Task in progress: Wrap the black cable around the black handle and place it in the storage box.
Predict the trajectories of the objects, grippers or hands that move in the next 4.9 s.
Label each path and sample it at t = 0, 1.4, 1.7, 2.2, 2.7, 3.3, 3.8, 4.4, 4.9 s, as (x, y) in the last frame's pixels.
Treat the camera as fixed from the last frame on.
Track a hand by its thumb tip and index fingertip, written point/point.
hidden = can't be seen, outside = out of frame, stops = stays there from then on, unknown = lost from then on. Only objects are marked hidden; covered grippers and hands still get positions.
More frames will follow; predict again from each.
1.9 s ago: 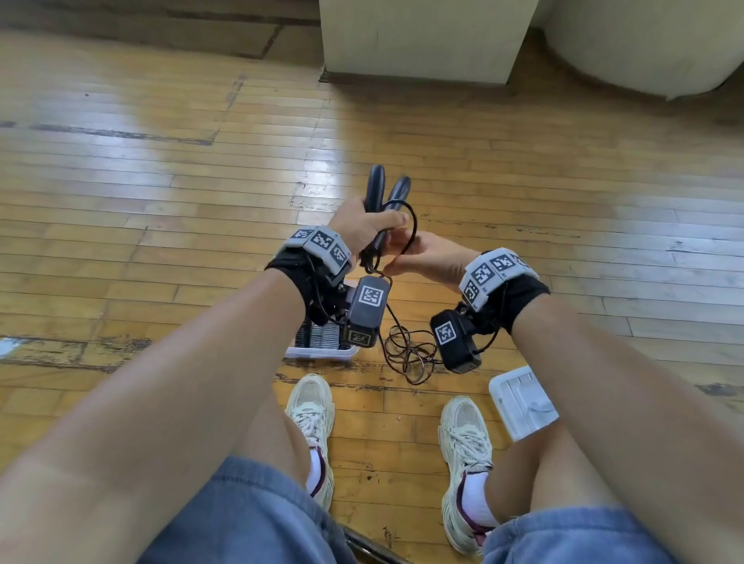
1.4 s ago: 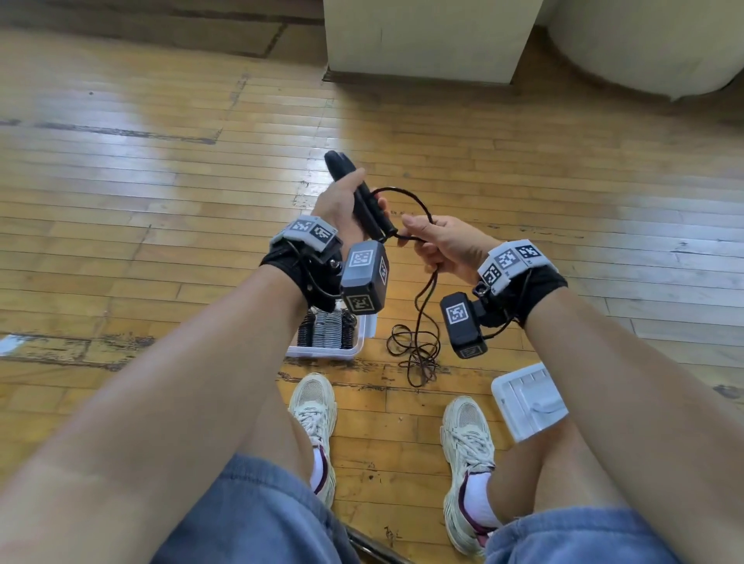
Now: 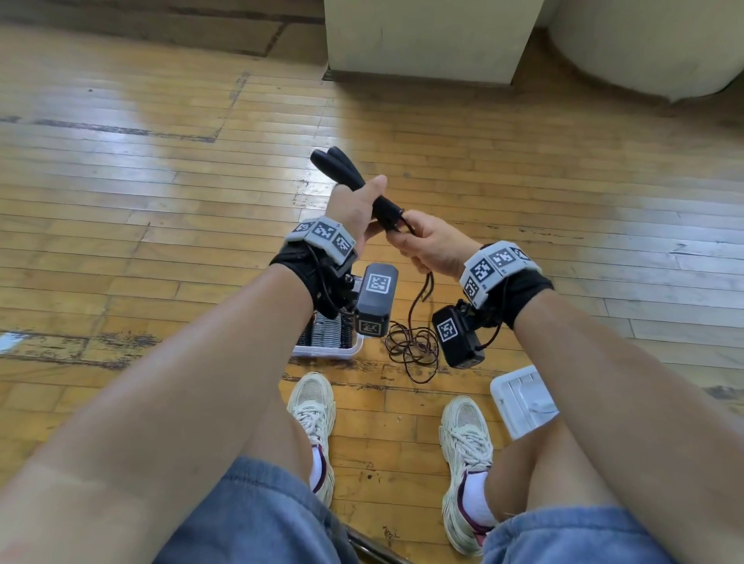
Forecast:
black jump rope with two handles: (360, 191) (379, 229) (397, 248) (401, 256) (401, 246) (402, 240) (398, 262) (411, 303) (397, 265)
left hand: (382, 181)/(376, 194) (398, 218)/(386, 241) (417, 231)/(408, 262) (417, 279)/(404, 257) (404, 255)/(405, 224) (421, 261)/(399, 236) (415, 289)/(407, 253) (415, 318)/(403, 286) (402, 282)/(381, 261)
right hand: (386, 236)/(386, 236) (414, 232)/(414, 239) (419, 229)/(419, 191) (411, 242)/(412, 241) (418, 225)/(410, 237) (424, 221)/(417, 227) (430, 255)/(437, 266) (420, 271)/(435, 282) (424, 223)/(427, 252)

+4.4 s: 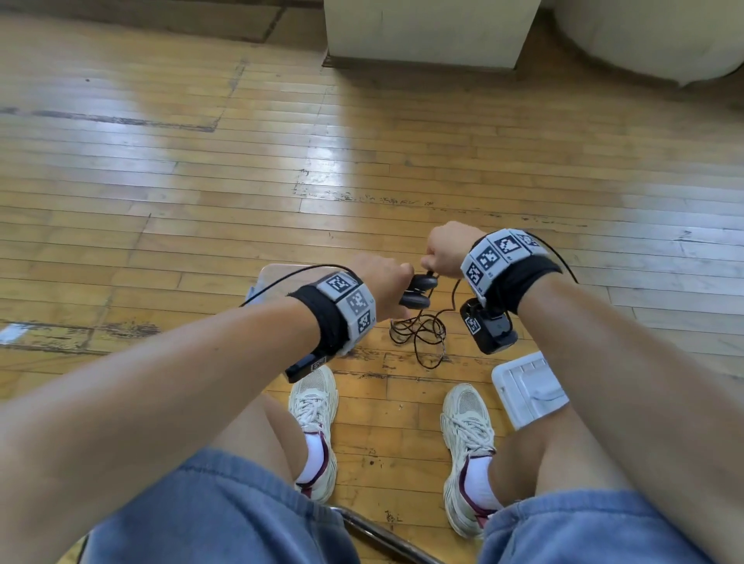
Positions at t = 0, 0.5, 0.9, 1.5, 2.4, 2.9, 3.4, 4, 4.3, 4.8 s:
black jump rope with two handles: (412, 290) (397, 252) (393, 233) (382, 203) (404, 294) (394, 284) (383, 245) (378, 222) (380, 210) (384, 211)
left hand: (415, 304)/(402, 273) (402, 269)/(381, 248) (400, 246)/(375, 228) (399, 221)/(386, 220) (384, 306)/(399, 289) (379, 290)/(383, 270) (368, 259)/(368, 239) (374, 245)/(366, 221) (385, 240)/(381, 221) (394, 240)/(397, 229)
right hand: (420, 258)/(435, 269) (424, 208)/(427, 238) (413, 223)/(407, 234) (411, 215)/(397, 221) (417, 275)/(416, 275) (411, 257)/(419, 276) (406, 223)/(409, 249) (393, 228)/(390, 240) (391, 223)/(392, 239) (401, 213)/(394, 168)

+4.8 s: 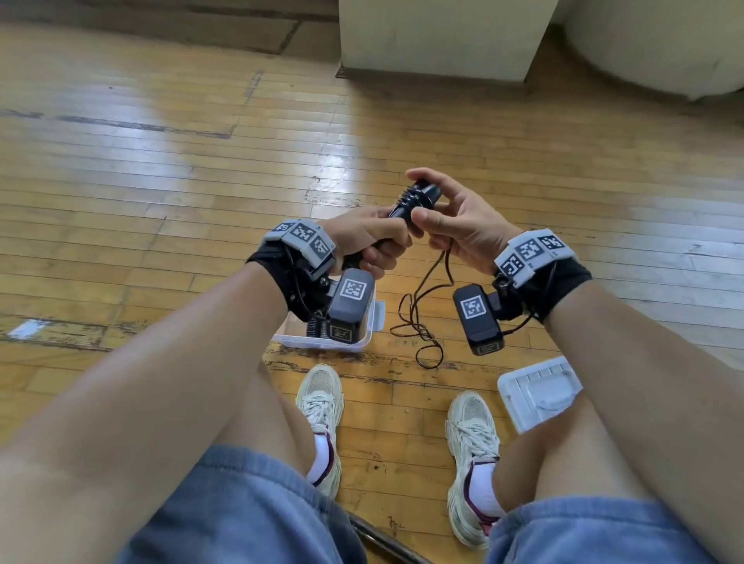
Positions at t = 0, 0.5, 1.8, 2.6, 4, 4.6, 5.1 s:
black jump rope with two handles: (398, 217) (402, 200) (440, 180) (472, 182) (444, 175) (438, 172) (449, 172)
left hand: (406, 245)/(410, 234) (410, 202)/(392, 222) (447, 188)/(416, 182) (467, 172)/(464, 212) (456, 188)/(443, 174) (441, 179)/(421, 188) (446, 153)/(461, 182)
right hand: (414, 219)/(408, 176) (422, 186)/(429, 182) (468, 181)/(468, 177) (486, 178)/(482, 197) (459, 169)/(466, 166) (457, 181)/(451, 193) (463, 154)/(469, 161)

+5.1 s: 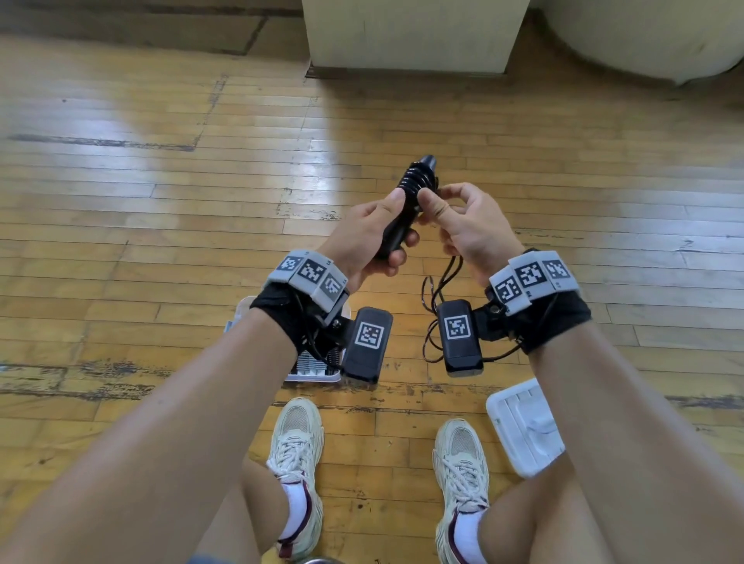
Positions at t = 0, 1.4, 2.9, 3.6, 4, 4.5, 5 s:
black jump rope with two handles: (406, 208) (385, 197) (400, 201) (394, 194) (406, 194) (412, 201) (395, 188)
left hand: (399, 189)/(420, 219) (387, 207)/(370, 202) (399, 215)/(378, 208) (394, 203)/(382, 219) (395, 185)/(409, 214) (414, 230)/(394, 206) (390, 202)/(376, 208)
right hand: (420, 189)/(431, 190) (407, 205)/(396, 224) (410, 188)/(412, 215) (409, 206)/(407, 211) (415, 186)/(420, 192) (418, 190)/(433, 202) (407, 199)/(403, 219)

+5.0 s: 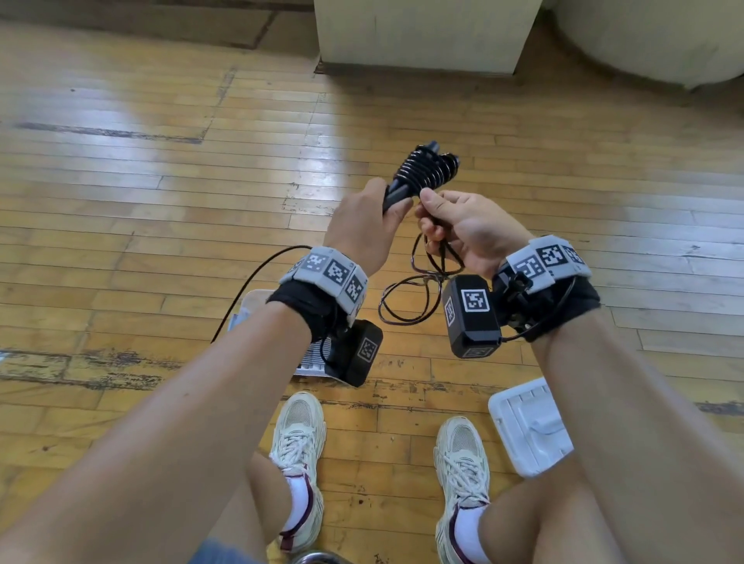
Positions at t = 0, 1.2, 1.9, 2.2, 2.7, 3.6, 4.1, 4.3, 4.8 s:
black jump rope with two handles: (409, 183) (431, 190) (389, 173) (399, 176) (422, 188) (412, 204) (413, 204) (408, 204) (400, 219)
left hand: (404, 197)/(389, 203) (424, 216)/(404, 207) (383, 185)/(374, 205) (380, 175)/(394, 200) (399, 190)/(415, 235) (421, 227)/(402, 217) (411, 224)/(413, 191) (413, 223)/(401, 193) (417, 226)/(413, 197)
right hand: (421, 194)/(417, 214) (426, 182)/(448, 194) (403, 206)/(398, 225) (408, 181)/(405, 197) (428, 192)/(427, 192) (430, 206)/(415, 219) (408, 186)/(415, 221) (410, 190)/(409, 221) (408, 206)/(399, 224)

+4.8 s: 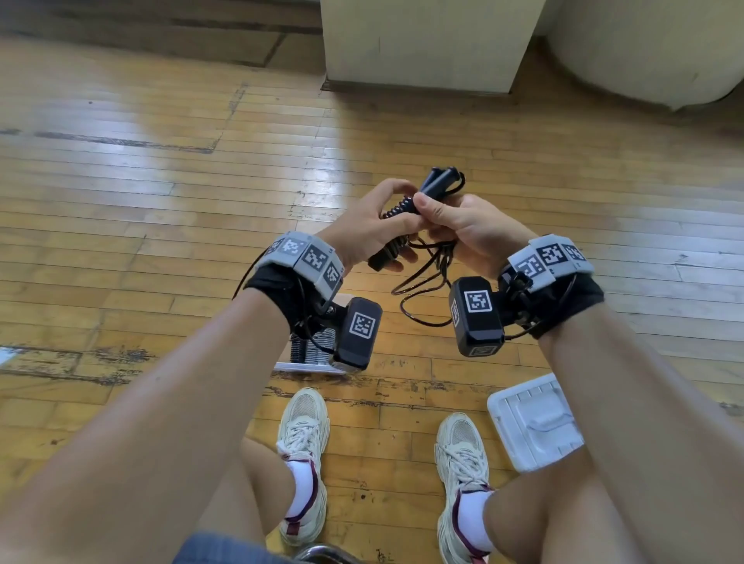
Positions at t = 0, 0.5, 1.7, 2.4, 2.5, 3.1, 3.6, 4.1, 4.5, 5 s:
black jump rope with two handles: (408, 213) (372, 185) (298, 221) (350, 222) (343, 218) (313, 216) (375, 229) (383, 240) (395, 245) (400, 243)
left hand: (424, 219)/(420, 194) (387, 189)/(381, 185) (318, 223)/(317, 230) (356, 201)/(361, 215) (349, 196)/(353, 210) (308, 200)/(313, 215) (383, 215)/(387, 228) (386, 255)/(381, 232) (391, 262)/(377, 238) (420, 269)/(400, 239)
right hand: (416, 201)/(407, 218) (421, 230)/(413, 228) (493, 284)/(502, 276) (388, 249)/(394, 244) (382, 254)/(385, 255) (444, 284)/(465, 296) (389, 264)/(423, 201) (404, 256)/(398, 277) (415, 251)/(407, 259) (423, 231)/(415, 252)

